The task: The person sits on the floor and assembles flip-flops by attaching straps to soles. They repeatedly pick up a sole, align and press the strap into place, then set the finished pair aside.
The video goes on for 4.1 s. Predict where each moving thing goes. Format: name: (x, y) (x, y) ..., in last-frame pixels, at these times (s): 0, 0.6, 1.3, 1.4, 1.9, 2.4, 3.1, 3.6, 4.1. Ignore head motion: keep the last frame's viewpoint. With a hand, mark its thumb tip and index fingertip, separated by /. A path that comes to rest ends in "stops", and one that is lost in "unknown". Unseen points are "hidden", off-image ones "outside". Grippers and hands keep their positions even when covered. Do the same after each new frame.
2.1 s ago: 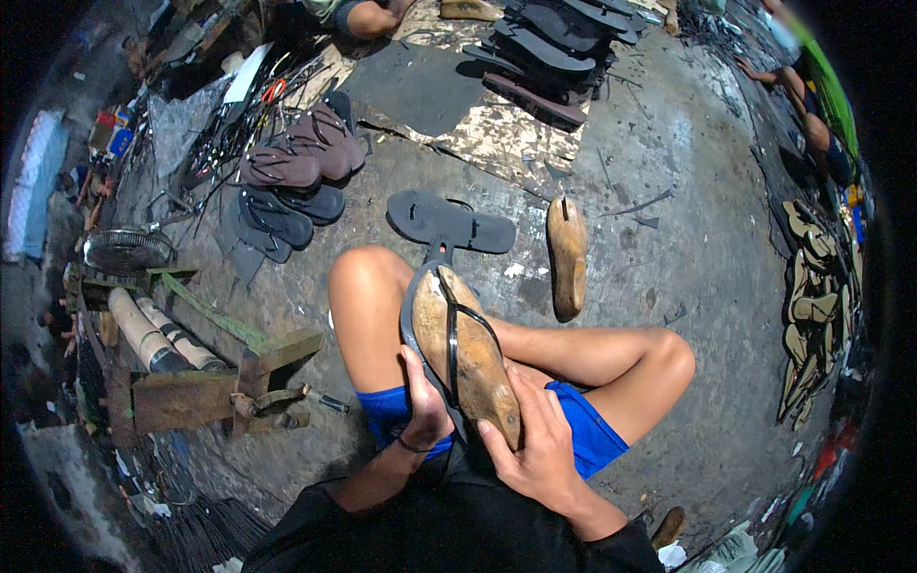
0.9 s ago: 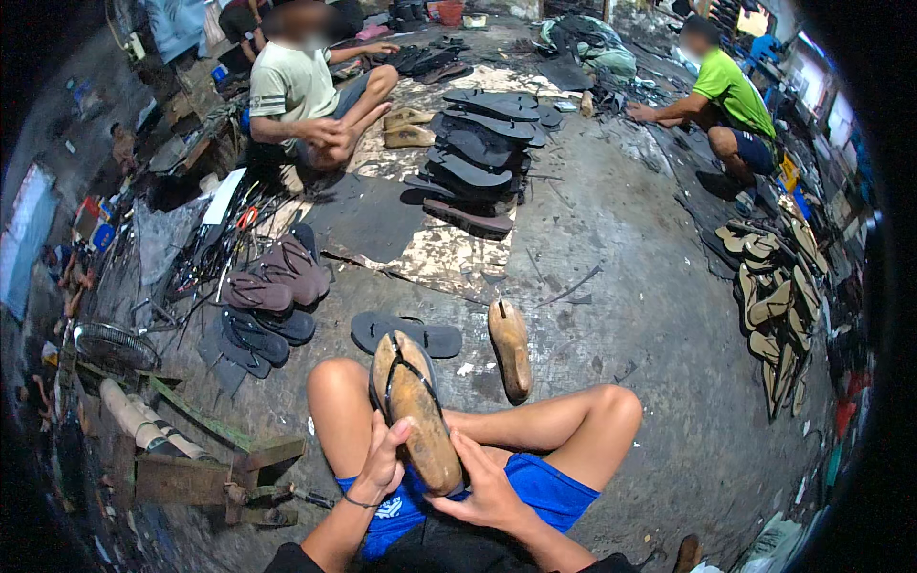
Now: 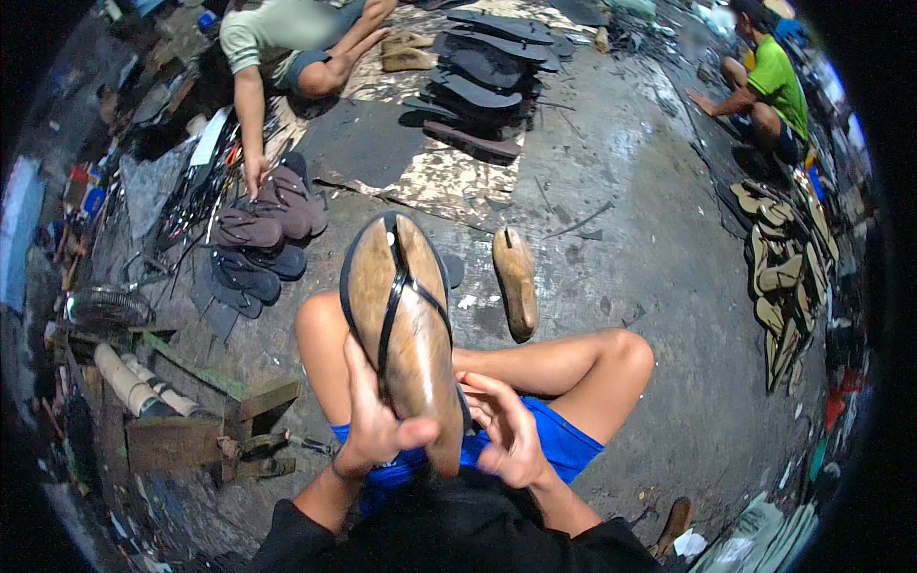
wooden shoe last: (405, 337) (531, 419) (536, 457) (596, 441) (523, 446) (527, 428) (465, 377) (499, 337) (554, 259)
black flip-flop: (387, 327) (506, 400) (514, 426) (578, 406) (494, 421) (502, 393) (442, 333) (400, 278) (464, 344)
left hand: (432, 431)/(368, 325) (455, 397)/(453, 401) (438, 493)/(425, 513) (425, 478)/(422, 500) (459, 458)/(464, 480) (447, 461)/(485, 442) (397, 404)/(414, 357) (347, 254)/(404, 239) (416, 299)/(488, 297)
right hand: (449, 456)/(462, 384) (558, 439)/(518, 377) (587, 473)/(562, 421) (612, 463)/(592, 408) (556, 470)/(522, 418) (536, 468)/(513, 385) (447, 404)/(486, 325) (525, 357)/(530, 324) (502, 278)/(497, 249)

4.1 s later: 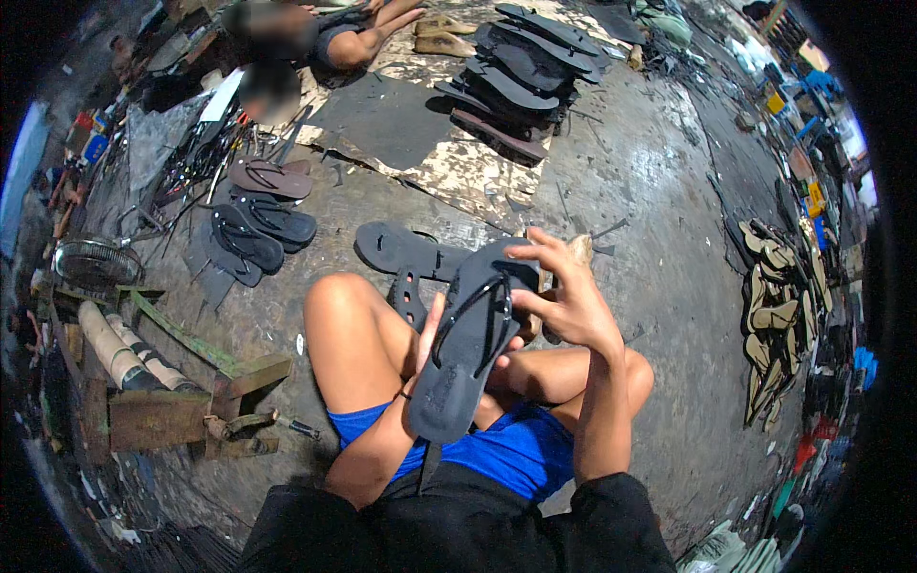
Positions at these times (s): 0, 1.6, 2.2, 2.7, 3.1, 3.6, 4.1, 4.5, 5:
wooden shoe last: (576, 258) (576, 258) (576, 258) (576, 258) (581, 277) (559, 306) (446, 382) (410, 366) (435, 312)
black flip-flop: (470, 341) (331, 143) (331, 143) (331, 143) (331, 143) (331, 143) hidden hidden hidden
black flip-flop: hidden (486, 177) (481, 328) (448, 414) (424, 394) (428, 353) (416, 378) (391, 369) (414, 306)
left hand: (434, 291)/(509, 299) (473, 222)/(476, 188) (444, 333)/(477, 300) (430, 446)/(447, 411) (413, 383)/(412, 354) (439, 361)/(453, 330) (384, 351)/(432, 339) (366, 362)/(424, 347) (458, 348)/(423, 299)
right hand: (529, 284)/(528, 254) (523, 195)/(536, 188) (502, 350)/(504, 293) (473, 447)/(479, 415) (546, 289)/(581, 264) (593, 347)/(566, 331) (469, 454)/(493, 404) (425, 420)/(452, 381) (441, 394)/(480, 333)

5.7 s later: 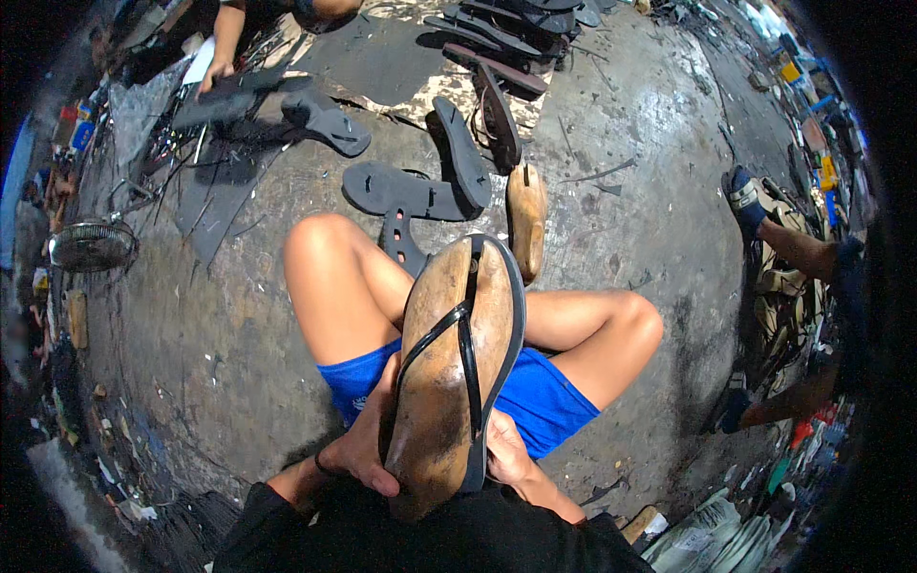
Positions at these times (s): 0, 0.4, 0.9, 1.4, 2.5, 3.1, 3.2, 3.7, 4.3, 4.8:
wooden shoe last: (447, 375) (467, 365) (525, 398) (541, 414) (473, 262) (577, 214) (568, 212) stops
black flip-flop: (480, 365) (494, 359) (497, 372) (505, 388) (422, 258) (450, 258) (464, 274) (406, 154) (349, 117) (349, 117)
black flip-flop: (461, 155) (461, 155) (461, 155) (461, 155) (461, 155) (461, 155) (461, 155) (461, 155) (469, 237) (425, 336)
left hand: (397, 505)/(413, 345) (407, 534)/(407, 339) (463, 387)/(452, 396) (448, 443)/(454, 462) (377, 280)/(437, 249) (399, 215)/(478, 210) (420, 226)/(497, 229) (402, 175)/(401, 165) (442, 267)/(475, 221) (425, 389)/(436, 343)
right hand: (485, 419)/(449, 410) (466, 441)/(443, 409) (564, 432)/(527, 360) (565, 471)/(544, 399) (476, 347)/(499, 285) (572, 230)/(594, 213) (552, 225)/(569, 193) (487, 210)/(506, 186) (508, 288)/(501, 261) (476, 389)/(446, 340)

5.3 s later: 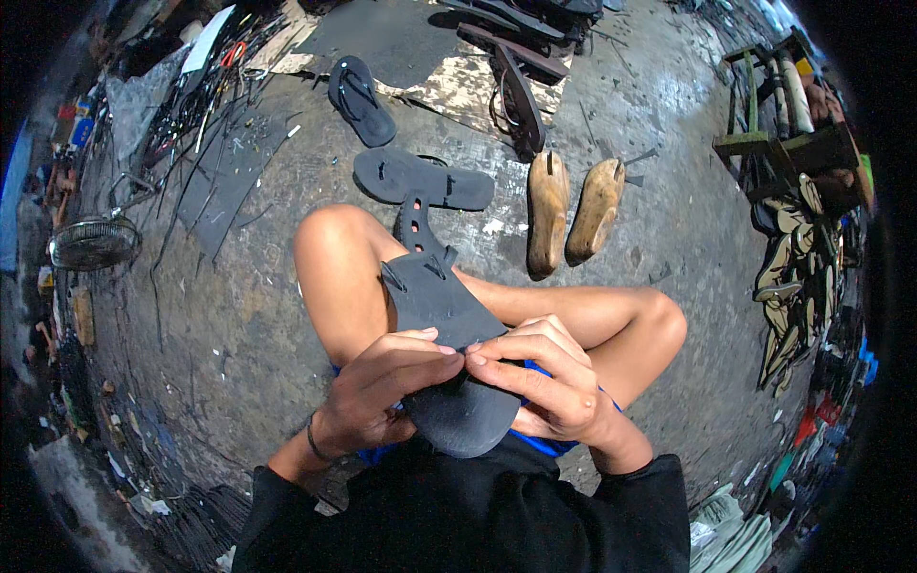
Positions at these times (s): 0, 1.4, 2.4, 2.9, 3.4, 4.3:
wooden shoe last: (547, 212) (548, 203) (417, 301) (431, 254) (423, 279) (423, 389)
black flip-flop: (449, 354) (431, 287) (387, 300) (407, 252) (455, 269) (479, 378)
left hand: (443, 421)/(455, 361) (422, 274)/(464, 245) (356, 289)/(436, 259) (394, 271)/(420, 237) (378, 316)/(445, 266) (412, 473)/(438, 368)
right hand: (491, 413)/(474, 361) (551, 229)/(579, 213) (431, 377)/(464, 320) (439, 350)/(482, 297) (458, 401)/(503, 293) (494, 432)/(456, 440)

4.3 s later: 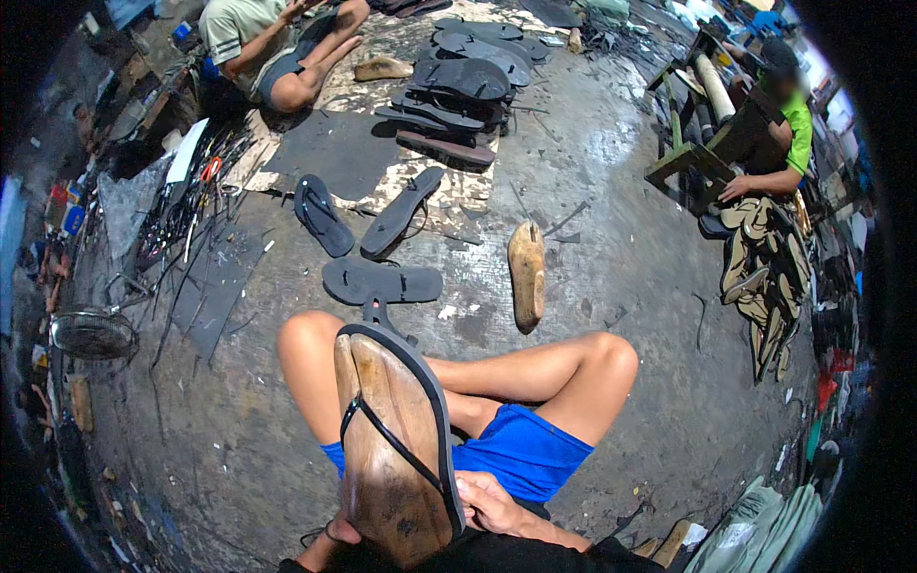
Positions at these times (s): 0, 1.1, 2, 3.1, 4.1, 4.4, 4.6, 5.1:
wooden shoe last: (394, 451) (518, 464) (447, 417) (496, 287) (492, 276) stops
black flip-flop: (430, 430) (486, 445) (444, 378) (426, 345) (341, 183) (347, 188) stops
brown flip-flop with dark underside: (401, 212) (401, 212) (401, 212) (401, 212) (401, 212) (405, 206) (404, 204) (407, 394)
left hand: (384, 512)/(406, 434) (449, 495)/(450, 516) (393, 428)/(397, 395) (362, 305)/(434, 286) (319, 202)/(300, 208) (362, 243)/(356, 234) (386, 257)/(381, 239) (406, 444)/(417, 394)
right hand: (460, 479)/(430, 491) (551, 495)/(514, 442) (409, 429)/(431, 382) (501, 300)/(520, 275) (460, 301)/(469, 285) (402, 243)/(398, 232) (409, 232)/(400, 219) (472, 422)/(451, 402)

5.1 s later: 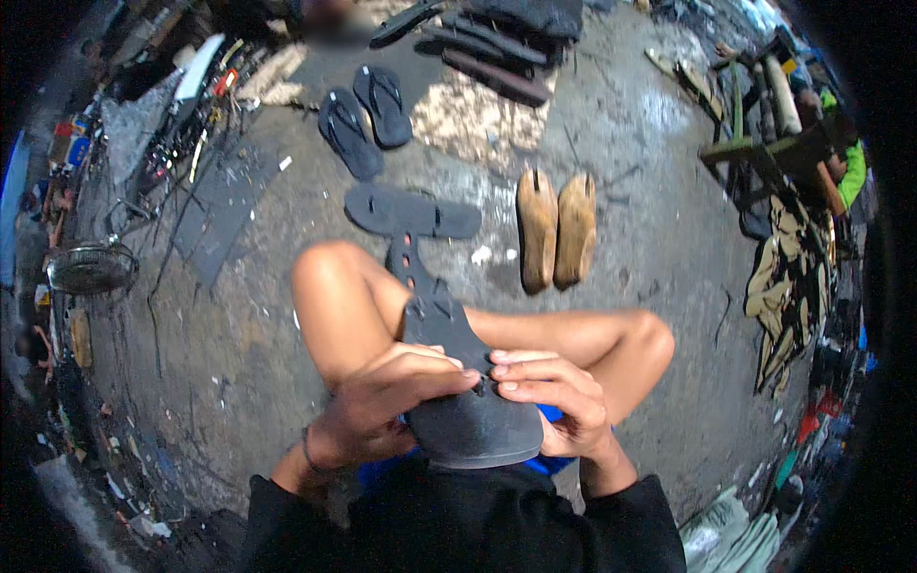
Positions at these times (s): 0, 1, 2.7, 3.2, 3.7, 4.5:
wooden shoe last: (576, 228) (577, 222) (423, 334) (445, 296) (454, 364) (450, 346)
brown flip-flop with dark underside: (461, 380) (404, 362) (402, 337) (428, 317) (477, 355) (446, 348)
left hand: (445, 430)/(465, 371) (401, 368)/(391, 337) (380, 334)/(428, 316) (448, 302)/(440, 275) (426, 450)/(453, 336) (485, 497)/(409, 329)
right hand: (516, 403)/(502, 383) (547, 250)/(579, 215) (439, 408)/(474, 363) (441, 394)/(494, 314) (488, 411)/(464, 390) (510, 451)/(491, 367)

